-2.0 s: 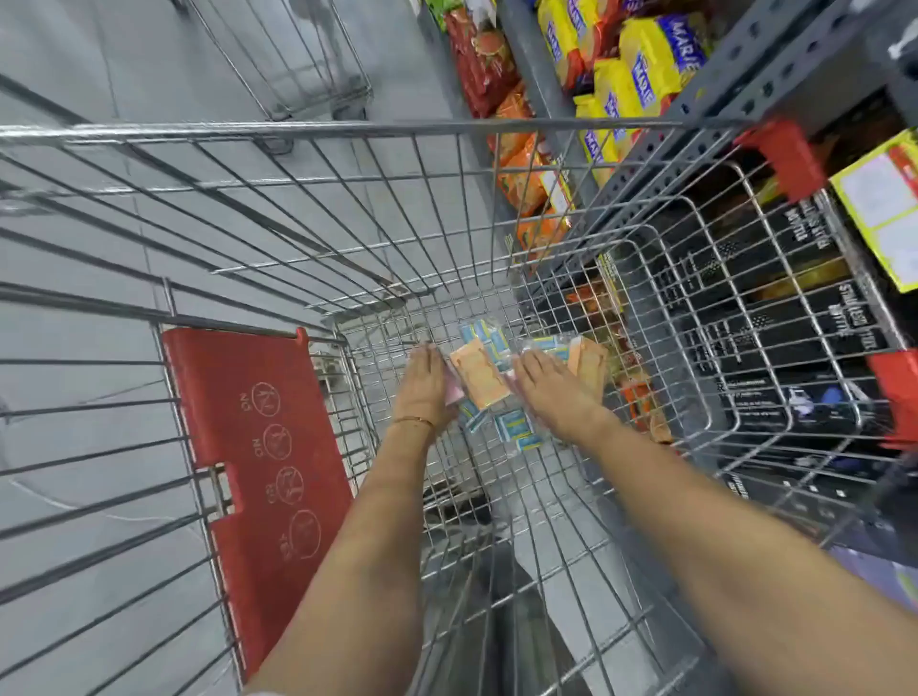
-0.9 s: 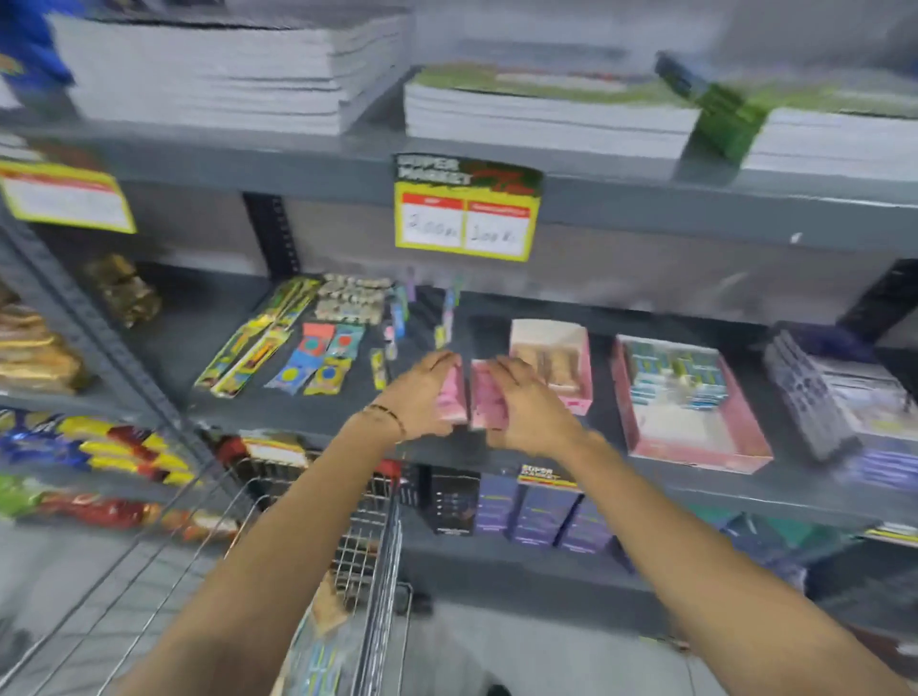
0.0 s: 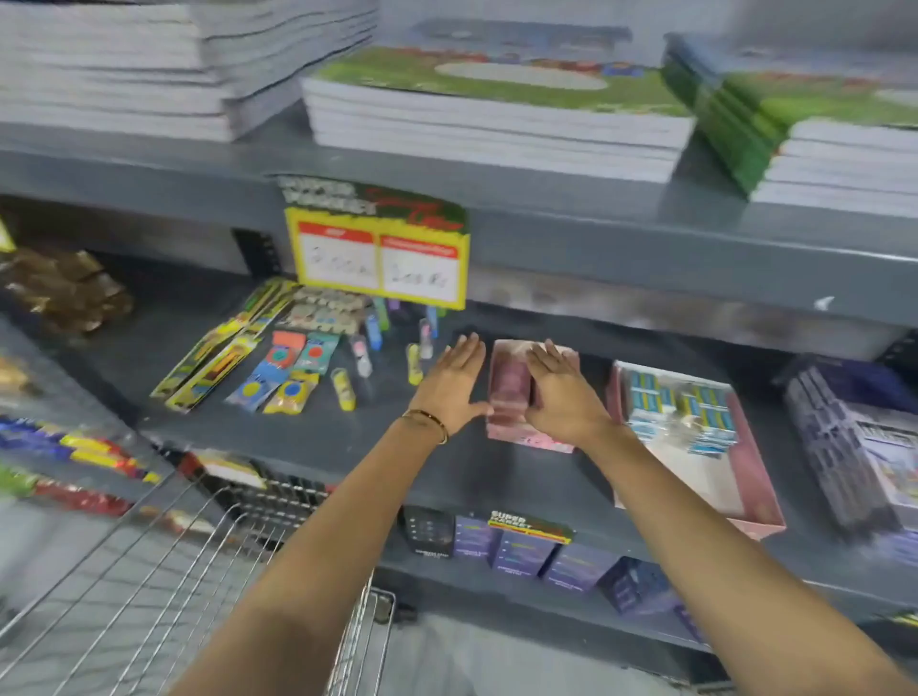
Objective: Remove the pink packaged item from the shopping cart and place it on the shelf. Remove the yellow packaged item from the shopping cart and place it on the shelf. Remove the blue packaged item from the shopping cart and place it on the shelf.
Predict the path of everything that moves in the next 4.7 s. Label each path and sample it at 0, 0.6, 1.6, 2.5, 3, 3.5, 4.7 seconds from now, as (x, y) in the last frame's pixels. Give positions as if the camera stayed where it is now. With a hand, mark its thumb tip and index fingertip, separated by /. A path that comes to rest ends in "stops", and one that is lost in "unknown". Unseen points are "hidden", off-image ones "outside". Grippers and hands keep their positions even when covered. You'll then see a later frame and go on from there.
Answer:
yellow-orange packet: outside outside (212, 674) (485, 384) (512, 381) (509, 373) (509, 373)
yellow-orange packet: (292, 616) (292, 616) (248, 632) (545, 388) (550, 387) (553, 379) (553, 379)
left hand: (491, 401)/(478, 335) (167, 656)/(92, 620) outside/(168, 667) (477, 431)/(487, 349) (503, 414)/(513, 343) (230, 538)/(163, 486) outside/(167, 670)
right hand: (527, 402)/(528, 346) (199, 617)/(152, 583) (240, 687)/(222, 608) (536, 436)/(539, 363) (546, 432)/(542, 353) (279, 525)/(238, 483) (266, 638)/(208, 646)

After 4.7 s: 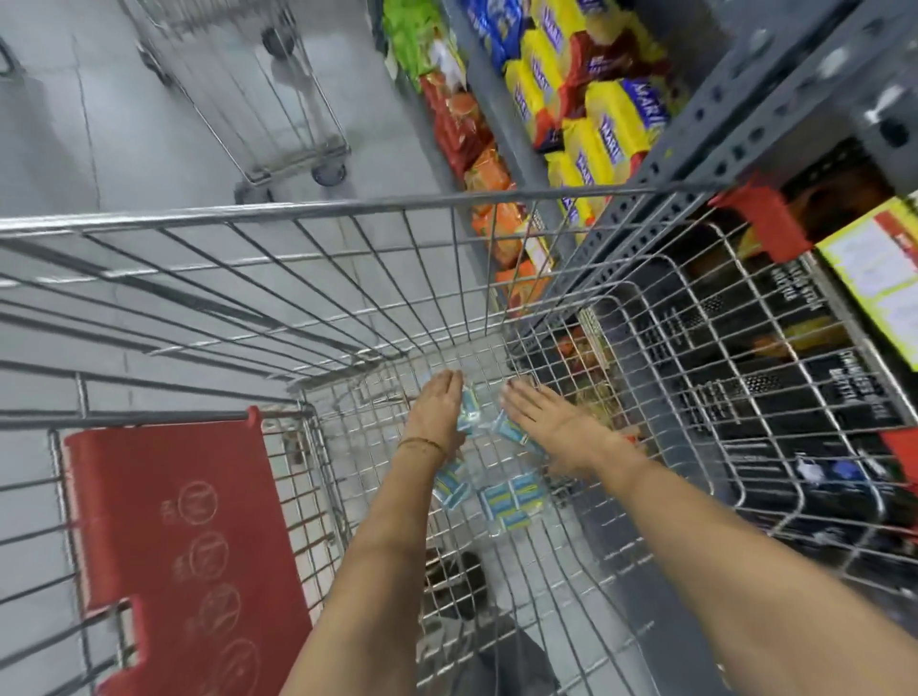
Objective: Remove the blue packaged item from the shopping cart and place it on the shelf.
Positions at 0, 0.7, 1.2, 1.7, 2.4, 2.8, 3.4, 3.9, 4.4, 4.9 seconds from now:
blue striped packet: (468, 409) (638, 399) hidden hidden hidden hidden hidden hidden hidden hidden
blue striped packet: (514, 429) (723, 420) hidden hidden hidden hidden hidden hidden hidden hidden
blue striped packet: (450, 485) (450, 485) hidden hidden hidden hidden (450, 471) (454, 452) outside outside
blue striped packet: (514, 499) (514, 499) hidden hidden hidden hidden (496, 498) (502, 474) outside hidden
left hand: (466, 427)/(454, 362) (629, 433)/(643, 314) unknown
right hand: (543, 438)/(501, 387) (723, 470)/(762, 360) unknown

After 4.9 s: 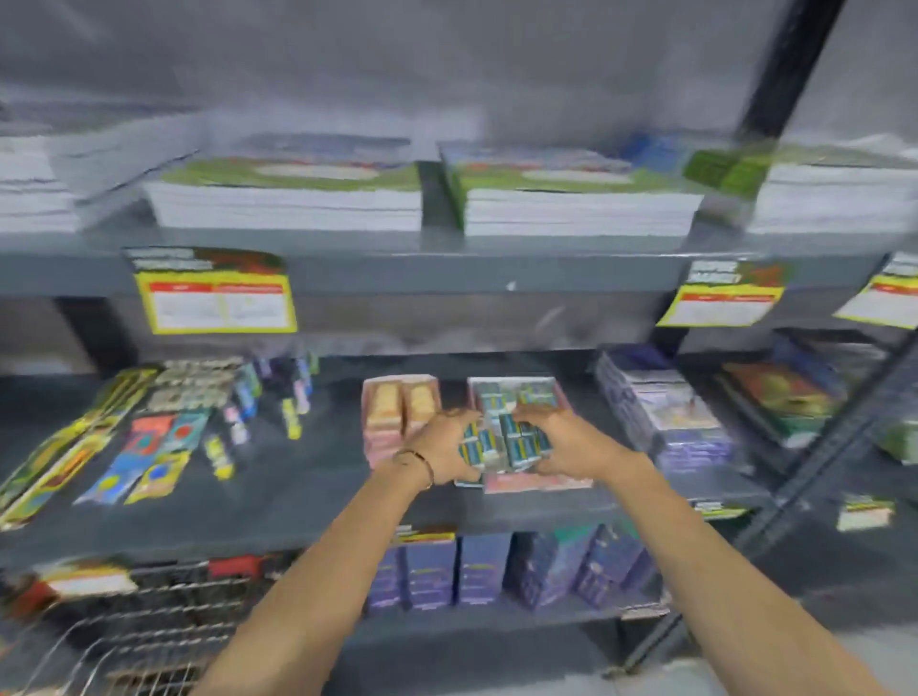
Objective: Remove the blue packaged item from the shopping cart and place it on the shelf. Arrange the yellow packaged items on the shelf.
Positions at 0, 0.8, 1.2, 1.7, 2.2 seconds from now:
blue striped packet: (480, 443) (505, 461) (503, 461) (504, 461) hidden
blue striped packet: (524, 439) (534, 457) (533, 457) (527, 455) (537, 449)
left hand: (477, 476)/(479, 413) (493, 463)/(497, 440) (482, 460)/(498, 442) (487, 460)/(492, 438) (374, 427)/(381, 392)
right hand: (532, 472)/(516, 423) (562, 452)/(552, 447) (562, 449)/(553, 446) (533, 427)/(531, 414) (441, 434)/(420, 411)

